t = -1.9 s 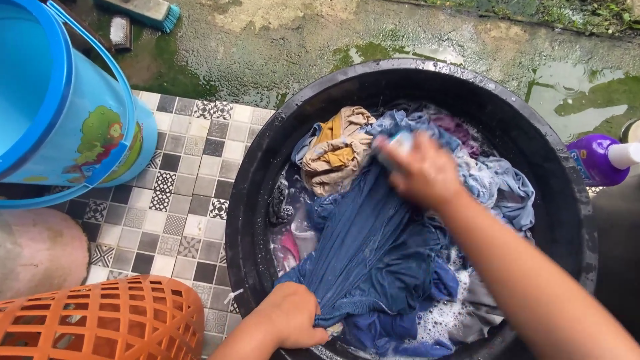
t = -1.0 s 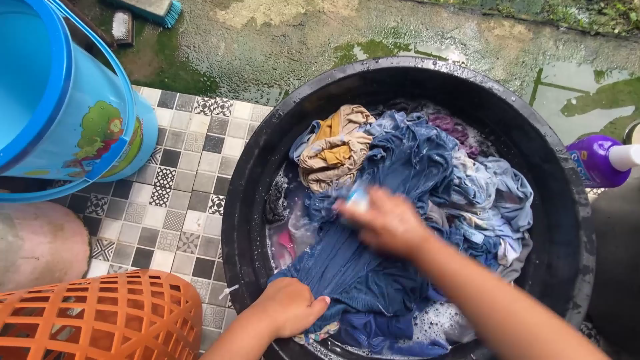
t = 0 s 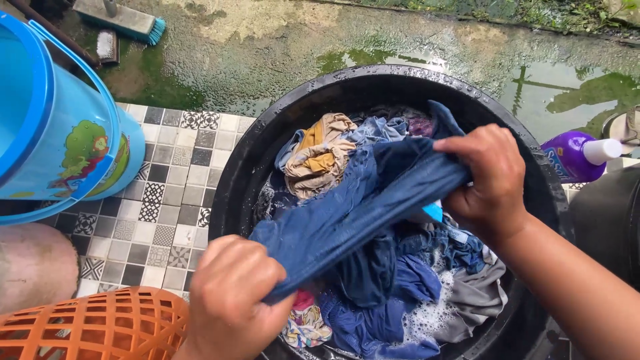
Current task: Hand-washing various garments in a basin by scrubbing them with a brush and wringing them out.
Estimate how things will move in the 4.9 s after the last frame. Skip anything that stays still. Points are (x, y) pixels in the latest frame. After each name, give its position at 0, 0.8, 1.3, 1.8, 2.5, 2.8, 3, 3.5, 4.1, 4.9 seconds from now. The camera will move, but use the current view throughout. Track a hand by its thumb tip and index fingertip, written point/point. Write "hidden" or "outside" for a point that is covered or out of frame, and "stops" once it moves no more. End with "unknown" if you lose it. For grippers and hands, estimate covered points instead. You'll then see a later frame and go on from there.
blue and white scrub brush: (430, 211) (430, 211) (385, 201) (392, 224) (403, 174) (361, 220) (397, 185) (354, 186) (294, 260) (382, 181)
dark blue shorts with elastic waistband: (360, 210) (358, 220) (330, 193) (332, 202) (329, 202) (325, 203) (328, 204) (319, 210) (345, 197) (331, 201)
left hand: (283, 272)/(276, 287) (299, 269)/(298, 276) (278, 243)/(269, 217) (316, 321)/(294, 314) (304, 321)/(286, 321) (302, 326)/(283, 324) (302, 324)/(283, 326) (300, 326)/(280, 326) (302, 304)/(287, 303) (300, 299)/(279, 307)
right hand: (437, 158)/(434, 148) (420, 173)/(419, 170) (384, 223)/(386, 184) (393, 246)/(392, 204) (392, 200)/(381, 168) (357, 247)/(339, 222) (374, 209)/(378, 171) (347, 215)/(347, 175) (308, 267)/(291, 234) (365, 204)/(372, 167)

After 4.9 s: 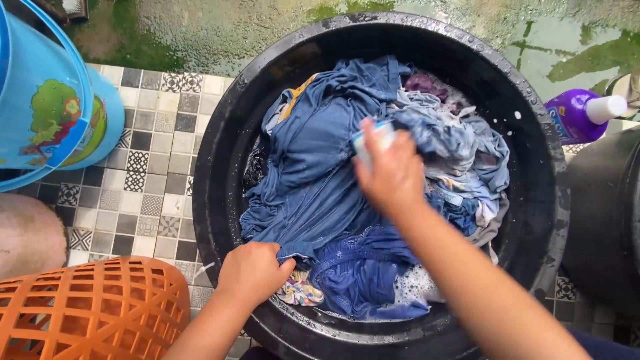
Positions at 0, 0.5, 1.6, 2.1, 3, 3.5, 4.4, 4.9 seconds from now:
blue and white scrub brush: (372, 142) (414, 145) (500, 287) stops
dark blue shorts with elastic waistband: (320, 165) (321, 159) (552, 71) (383, 234) (393, 296) (348, 247) (390, 175) (387, 191)
left hand: (290, 262)/(268, 271) (283, 244)/(271, 258) (403, 233)/(336, 164) (381, 227)/(364, 191) (350, 248)/(381, 235) (331, 271)/(325, 254) (419, 236)/(372, 182) (466, 255)/(433, 205)
right hand: (354, 167)/(361, 128) (367, 185)/(365, 133) (631, 84)/(546, 53) outside/(453, 168) (361, 325)/(343, 286) (362, 264)/(341, 230) (368, 239)/(376, 200) (401, 233)/(359, 201)

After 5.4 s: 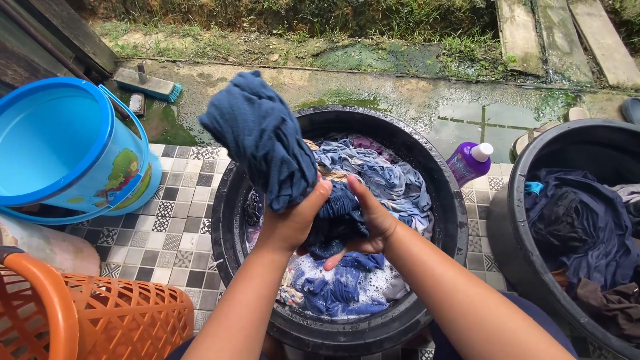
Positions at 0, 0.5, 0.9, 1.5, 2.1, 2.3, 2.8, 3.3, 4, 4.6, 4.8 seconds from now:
dark blue shorts with elastic waistband: (275, 155) (320, 155) (318, 147) (311, 140) (295, 139) (295, 136) (371, 120) outside hidden hidden hidden
left hand: (336, 183)/(325, 177) (351, 205)/(337, 194) (348, 192)/(327, 180) (337, 178)/(321, 172) (317, 166)/(290, 158) (323, 154)/(293, 154) (290, 138)/(285, 154) (275, 160)/(272, 174) (280, 192)/(271, 201) (306, 253)/(303, 248) (315, 259)/(303, 246)
right hand: (348, 179)/(304, 201) (315, 248)/(311, 235) (296, 246)/(301, 233) (287, 226)/(304, 206) (285, 211)/(313, 186) (298, 198)/(305, 198) (365, 164)/(369, 166) outside (325, 228)/(323, 213) (321, 243)/(326, 234) (312, 243)/(325, 231)

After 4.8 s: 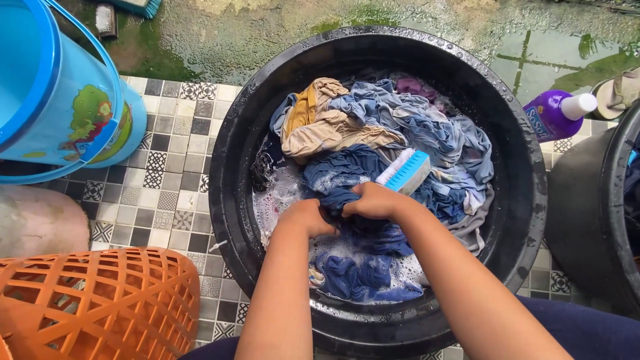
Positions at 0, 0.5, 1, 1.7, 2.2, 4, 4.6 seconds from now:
blue and white scrub brush: (405, 173) (405, 173) (405, 173) (405, 173) (405, 173) (405, 173) (404, 159)
dark blue T-shirt with neck label: (345, 182) (381, 188) (325, 185) (299, 192) (302, 182) (337, 47) (329, 172)
left hand: (338, 234)/(322, 214) (391, 239)/(375, 214) (310, 182)/(315, 181) (250, 164)/(250, 175) (278, 189)/(264, 180) (133, 60)/(172, 6) (291, 259)/(291, 223)
right hand: (335, 214)/(348, 196) (383, 153)/(372, 159) (376, 146)/(361, 147) (329, 205)/(337, 221) (338, 226)/(333, 206) unknown

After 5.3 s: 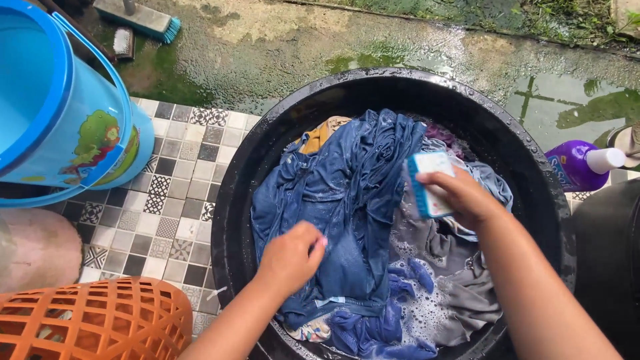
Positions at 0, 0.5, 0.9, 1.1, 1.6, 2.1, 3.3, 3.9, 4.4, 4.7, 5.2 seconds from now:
blue and white scrub brush: (432, 183) (387, 217) (482, 286) (398, 198) (383, 241) (367, 199) (361, 193) (355, 236) (358, 230) (325, 243) (322, 275)
dark blue T-shirt with neck label: (335, 210) (343, 217) (340, 214) (342, 209) (338, 244) (341, 243) (337, 238) (340, 230) (338, 225) (355, 217) (353, 223)
left hand: (325, 241)/(316, 251) (326, 176)/(304, 180) (275, 159)/(267, 158) (345, 267)/(327, 244) (324, 330)/(314, 326) (326, 256)/(348, 193) (311, 225)/(345, 190) (307, 314)/(310, 282) (316, 314)/(311, 289) (319, 322)/(311, 318) (325, 335)/(295, 337)
right hand: (419, 188)/(421, 174) (384, 242)/(390, 207) (465, 299)/(451, 252) (392, 232)/(395, 183) (392, 269)/(378, 217) (359, 224)/(374, 185) (345, 209)/(370, 182) (354, 257)/(360, 215) (362, 250)/(367, 207) (323, 261)/(320, 222) (333, 284)/(318, 245)

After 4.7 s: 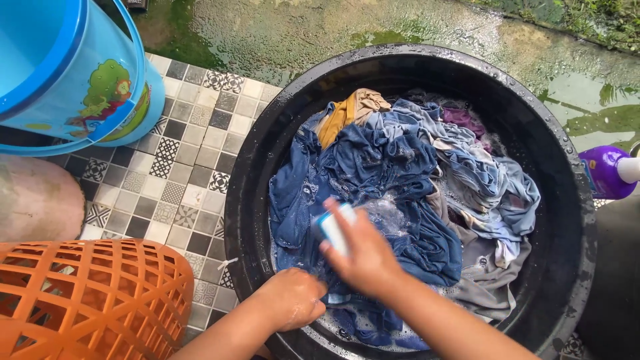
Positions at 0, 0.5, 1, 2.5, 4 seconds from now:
blue and white scrub brush: (335, 229) (327, 260) (320, 280) (315, 201) (414, 151)
dark blue T-shirt with neck label: (365, 205) (363, 211) (367, 210) (368, 202) (355, 219)
left hand: (319, 306)/(311, 301) (326, 319)/(295, 318) (315, 319)/(291, 316) (311, 330)/(289, 324) (300, 311)/(284, 307)
right hand: (331, 246)/(332, 207) (338, 270)/(327, 230) (333, 291)/(310, 255) (324, 235)/(299, 210) (392, 182)/(385, 149)

